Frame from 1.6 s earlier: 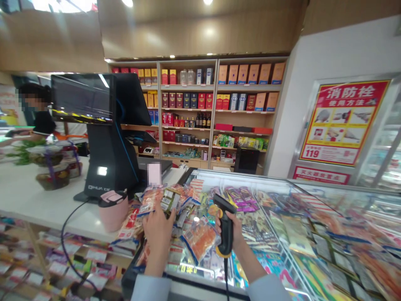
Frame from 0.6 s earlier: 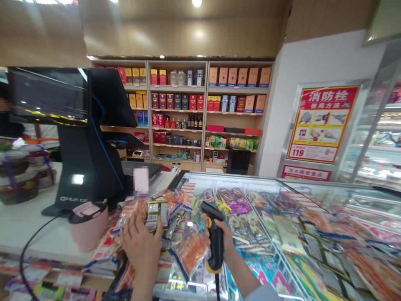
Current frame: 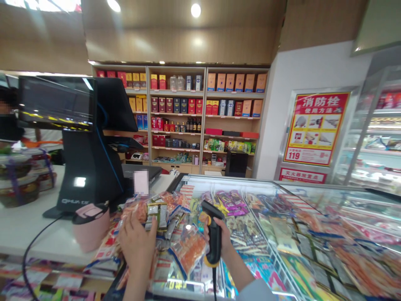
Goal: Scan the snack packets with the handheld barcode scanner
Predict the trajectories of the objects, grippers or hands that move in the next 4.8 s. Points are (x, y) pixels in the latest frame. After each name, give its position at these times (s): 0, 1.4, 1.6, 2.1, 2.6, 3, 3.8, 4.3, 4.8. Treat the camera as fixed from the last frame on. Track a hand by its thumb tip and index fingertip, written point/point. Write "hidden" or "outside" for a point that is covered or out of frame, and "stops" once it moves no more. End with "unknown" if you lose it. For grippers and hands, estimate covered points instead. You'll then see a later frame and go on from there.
black and yellow barcode scanner: (214, 232) outside outside outside outside (314, 245) (256, 234) (257, 236) (260, 237)
small green-gold snack packet: hidden (309, 247) (309, 247) (304, 243) (293, 231) (234, 205) (210, 206) stops
left hand: (153, 217)/(135, 209) (308, 253)/(305, 231) (307, 260)/(311, 239) (300, 256)/(313, 250) (281, 228)/(289, 226) (230, 203)/(230, 200) (220, 209)/(216, 207) (219, 207)/(217, 207) unknown
right hand: (214, 218)/(207, 224) outside outside outside outside/(398, 276) (316, 235)/(304, 233) (255, 221)/(246, 226) (255, 223)/(248, 230) (257, 225)/(248, 230)

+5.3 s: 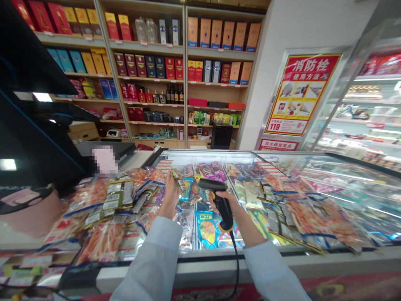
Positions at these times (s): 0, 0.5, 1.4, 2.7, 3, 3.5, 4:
black and yellow barcode scanner: (221, 204) (219, 199) (171, 212) (174, 210) (179, 198) (262, 210) (312, 239)
small green-gold snack packet: (177, 179) (177, 181) (94, 175) (108, 181) (116, 183) stops
left hand: (173, 168)/(175, 174) (172, 169)/(174, 172) (90, 170)/(86, 171) (110, 177)/(105, 181) (107, 167)/(93, 166) (164, 170)/(148, 152) (260, 212)/(252, 195)
right hand: (217, 193)/(212, 199) (216, 188)/(210, 195) (169, 198)/(165, 207) (172, 197)/(168, 205) (181, 187)/(177, 192) (263, 200)/(256, 202) (321, 232)/(310, 231)

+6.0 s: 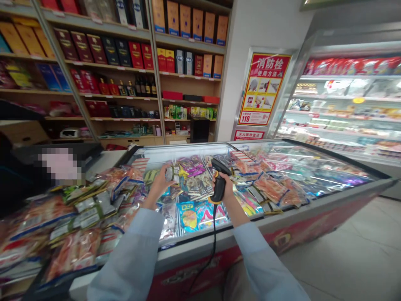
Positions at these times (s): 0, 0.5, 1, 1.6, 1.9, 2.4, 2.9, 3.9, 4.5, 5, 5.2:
black and yellow barcode scanner: hidden (191, 185) (192, 186) (192, 186) (193, 186) (194, 184) (166, 181) (162, 188) (248, 179) (280, 193) (279, 195)
small green-gold snack packet: (170, 173) (162, 171) (160, 171) (158, 169) (158, 169) (156, 168) (78, 174) (52, 193) hidden hidden hidden
left hand: (174, 179)/(170, 166) (165, 178)/(161, 166) (163, 178)/(159, 166) (161, 177)/(158, 165) (161, 177)/(158, 165) (159, 176)/(156, 163) (89, 179)/(72, 162) (67, 188)/(34, 190) (148, 156)/(133, 152) (231, 172)/(225, 163) (234, 179)/(226, 170)

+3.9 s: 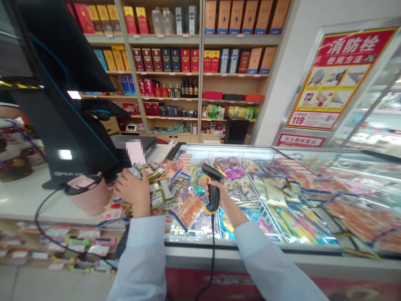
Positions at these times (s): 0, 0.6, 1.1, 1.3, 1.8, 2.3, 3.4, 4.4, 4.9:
black and yellow barcode scanner: (213, 188) (330, 202) (385, 234) (380, 236) (384, 240) (389, 239) (278, 197) (283, 201) (286, 198)
small green-gold snack packet: hidden hidden (290, 187) (290, 186) (286, 186) (283, 187) (245, 162) (242, 162) (238, 160)
left hand: (143, 172)/(125, 170) (205, 154)/(191, 149) (290, 185)/(281, 173) (291, 194)/(279, 181) (299, 200)/(281, 183) (289, 201)/(278, 184) (241, 174)/(241, 160) (239, 174)/(242, 161) (236, 173)/(235, 158)
right hand: (210, 182)/(207, 182) (325, 194)/(318, 192) (380, 223)/(373, 221) (376, 227)/(368, 224) (384, 230)/(372, 226) (388, 229)/(377, 226) (275, 187)/(270, 190) (278, 190)/(273, 192) (282, 189)/(277, 190)

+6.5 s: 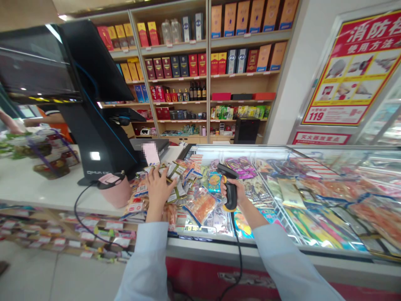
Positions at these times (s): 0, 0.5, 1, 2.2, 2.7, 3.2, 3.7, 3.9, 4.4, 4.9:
black and yellow barcode scanner: (230, 187) (231, 185) (328, 190) (389, 232) (387, 234) (384, 232) (377, 225) (330, 203) (292, 194) (293, 195)
small green-gold snack packet: hidden hidden hidden (302, 193) (294, 188) (295, 190) (268, 177) (244, 167) (236, 161) (235, 162)
left hand: (174, 178)/(168, 168) (173, 176)/(164, 165) (215, 142)/(203, 123) (302, 198)/(297, 182) (305, 193)/(297, 189) (298, 203)/(287, 185) (271, 186)/(264, 165) (248, 173)/(241, 154) (238, 169)/(229, 153) (237, 170)/(228, 153)
right hand: (228, 180)/(224, 182) (230, 179)/(226, 181) (332, 183)/(320, 182) (392, 224)/(377, 221) (389, 223)/(373, 219) (386, 224)/(373, 220) (374, 214)/(362, 212) (326, 193)/(320, 194) (283, 186)/(281, 189) (285, 187)/(281, 189)

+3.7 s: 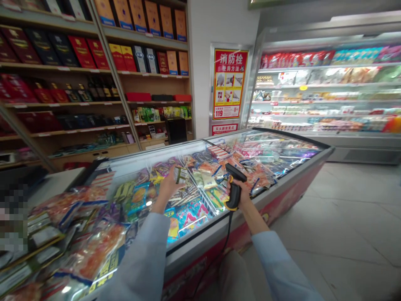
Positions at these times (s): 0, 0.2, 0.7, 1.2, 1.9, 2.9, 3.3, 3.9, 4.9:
black and yellow barcode scanner: (235, 186) (212, 183) (192, 186) (194, 186) (160, 183) (137, 203) (152, 187) (234, 175) (237, 178)
small green-gold snack packet: (180, 176) (154, 175) (144, 172) (144, 173) (36, 189) outside hidden hidden hidden
left hand: (183, 183)/(175, 166) (161, 180)/(147, 163) (150, 179)/(133, 165) (150, 180)/(132, 166) (51, 197)/outside outside outside (199, 167)/(189, 155) (213, 176)/(202, 170)
right hand: (233, 180)/(230, 180) (209, 176)/(208, 178) (184, 183)/(185, 185) (186, 182)/(186, 184) (153, 178)/(153, 178) (132, 196)/(132, 199) (149, 181)/(147, 183) (234, 170)/(230, 170) (237, 172)/(233, 172)

